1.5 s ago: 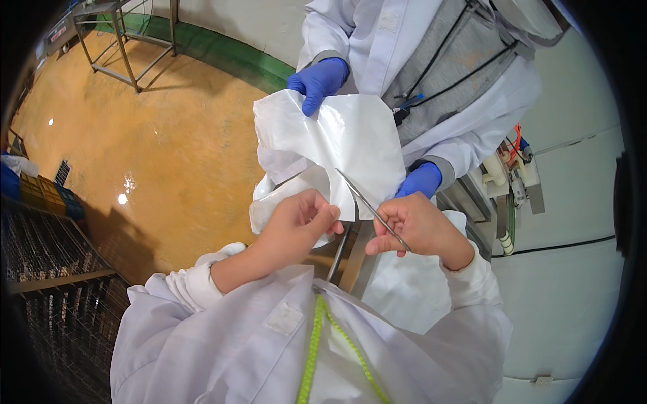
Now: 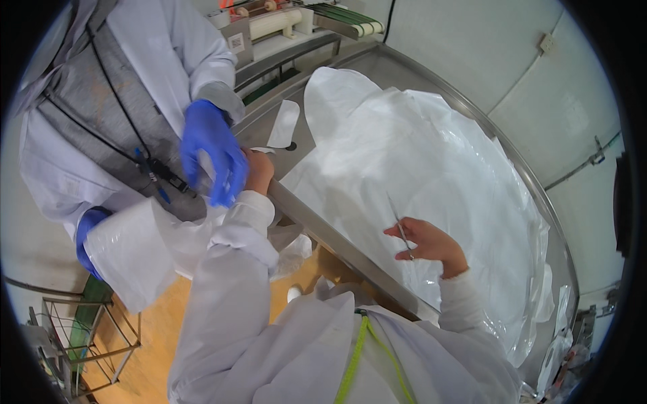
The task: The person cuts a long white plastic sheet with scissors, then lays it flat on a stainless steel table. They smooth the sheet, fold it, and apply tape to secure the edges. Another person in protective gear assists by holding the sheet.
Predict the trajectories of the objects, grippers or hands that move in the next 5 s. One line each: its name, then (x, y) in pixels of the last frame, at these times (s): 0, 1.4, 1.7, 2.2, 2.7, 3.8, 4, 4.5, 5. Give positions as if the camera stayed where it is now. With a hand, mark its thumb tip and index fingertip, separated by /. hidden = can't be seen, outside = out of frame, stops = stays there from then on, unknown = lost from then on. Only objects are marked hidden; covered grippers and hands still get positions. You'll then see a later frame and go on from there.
metal scissors: (402, 233) (268, 154) stops
large white plastic sheet: (430, 197) (451, 239) (460, 239) (470, 226) (438, 210) (439, 267) (439, 267) (439, 267) (460, 249)
left hand: (263, 160)/(254, 152) (359, 229)/(370, 191) (323, 213)/(334, 170) (451, 306)/(465, 291) (438, 168)/(446, 154) (480, 198)/(493, 178) (458, 280)/(466, 262) (314, 159)/(303, 145) (340, 170)/(321, 153)
right hand: (397, 255)/(392, 234) (464, 315)/(478, 308) (491, 336)/(501, 337) (493, 276)/(501, 264) (535, 215)/(542, 203) (516, 225)/(524, 215) (482, 289)/(485, 272) (517, 340)/(522, 343) (514, 333)/(517, 344)

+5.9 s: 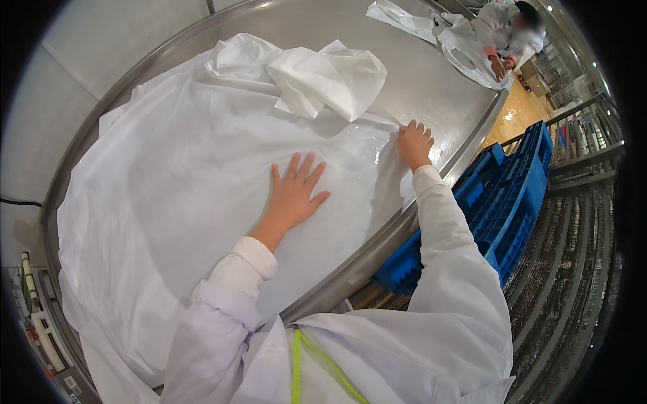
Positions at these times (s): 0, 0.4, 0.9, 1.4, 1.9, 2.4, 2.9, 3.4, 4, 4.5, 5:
large white plastic sheet: (217, 192) (210, 183) (212, 179) (224, 189) (224, 189) (191, 242) (179, 198) stops
white plastic panel with center crease: (326, 81) (326, 81) (326, 81) (326, 81) (326, 81) (350, 88) (156, 279) (162, 384) (130, 356) (186, 323) (175, 361)
left hand: (326, 193)/(322, 165) (317, 144)/(308, 120) (319, 143)/(306, 118) (271, 168)/(271, 147) (143, 345)/(131, 341) (150, 352)/(142, 358) (141, 319)/(128, 311) (120, 331)/(104, 326) (80, 355)/(72, 341) (148, 307)/(122, 300) (181, 330)/(171, 320)
right hand: (398, 130)/(409, 119) (361, 101)/(366, 100) (382, 106)/(385, 104) (338, 158)/(338, 137) (325, 211)/(326, 183) (373, 108)/(383, 102) (244, 251)/(243, 239) (175, 324)/(158, 318) (123, 373)/(91, 330) (188, 228)/(197, 220) (176, 322)/(172, 304)

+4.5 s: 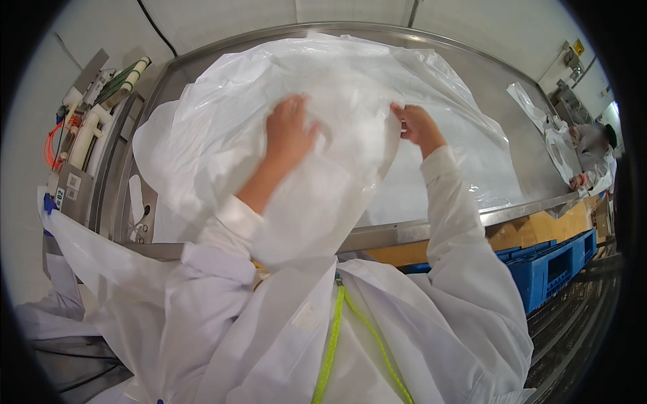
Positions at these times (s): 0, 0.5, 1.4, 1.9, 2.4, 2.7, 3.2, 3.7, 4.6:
white plastic panel with center crease: (329, 167) (287, 187) (340, 181) (348, 207) (356, 203) (362, 206) (379, 208) (365, 209) (365, 209)
left hand: (315, 124)/(306, 96) (341, 154)/(332, 145) (170, 214)/(166, 217) (179, 246)/(176, 258) (170, 214)/(168, 227) (178, 242)/(177, 252) (225, 231)/(207, 213) (265, 216)/(245, 191) (337, 196)/(336, 156)
right hand: (391, 103)/(391, 108) (360, 134)/(354, 129) (503, 169)/(503, 170) (504, 201)/(502, 201) (517, 177)/(514, 180) (521, 194)/(522, 190) (526, 203)/(526, 201) (442, 179)/(450, 163) (403, 175)/(412, 149)

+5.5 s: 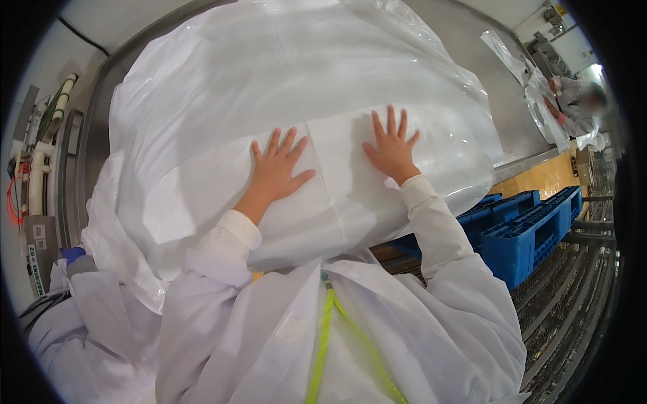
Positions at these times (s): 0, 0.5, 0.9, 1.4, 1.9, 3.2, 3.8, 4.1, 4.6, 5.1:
right hand: (364, 142)/(376, 114) (315, 151)/(317, 125) unknown

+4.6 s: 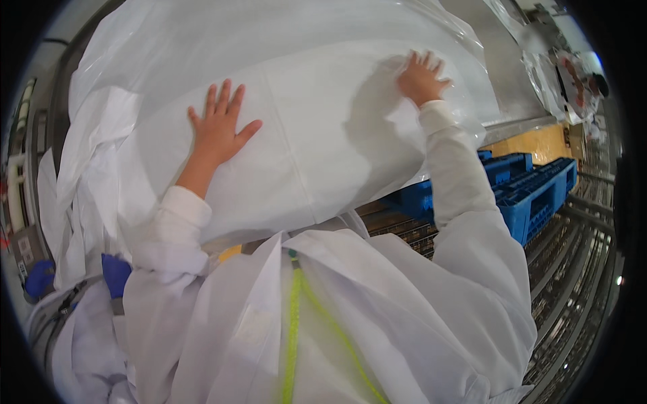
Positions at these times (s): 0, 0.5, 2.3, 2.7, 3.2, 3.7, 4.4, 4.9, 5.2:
white plastic panel with center crease: (285, 146) (285, 146) (285, 146) (285, 146) (285, 146) (285, 146) (285, 146) (294, 136) (300, 134)
left hand: (256, 123)/(240, 88) (247, 126)/(230, 93) (133, 186)/(122, 178) (24, 148)/(24, 145) unknown

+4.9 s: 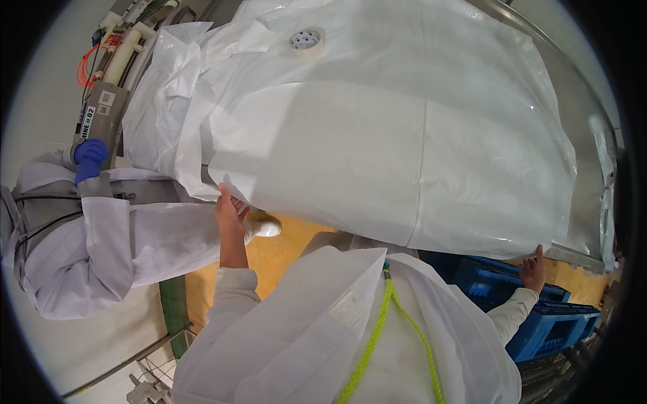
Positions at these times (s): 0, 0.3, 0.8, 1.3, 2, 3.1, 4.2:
white plastic panel with center crease: (417, 172) (421, 173) (408, 192) (410, 192) (407, 191) (399, 182) (399, 182)
left hand: (226, 184)/(234, 190) (233, 182)/(233, 184) (222, 197)/(223, 194) (223, 203)/(224, 201) (225, 206)/(227, 215) (417, 152)/(417, 123) (273, 139)/(275, 114)
right hand: (542, 247)/(534, 251) (538, 252)/(534, 252) (537, 264)/(533, 264) (536, 267)/(532, 267) (532, 269)/(529, 267) (433, 143)/(428, 127) (527, 182)/(540, 183)

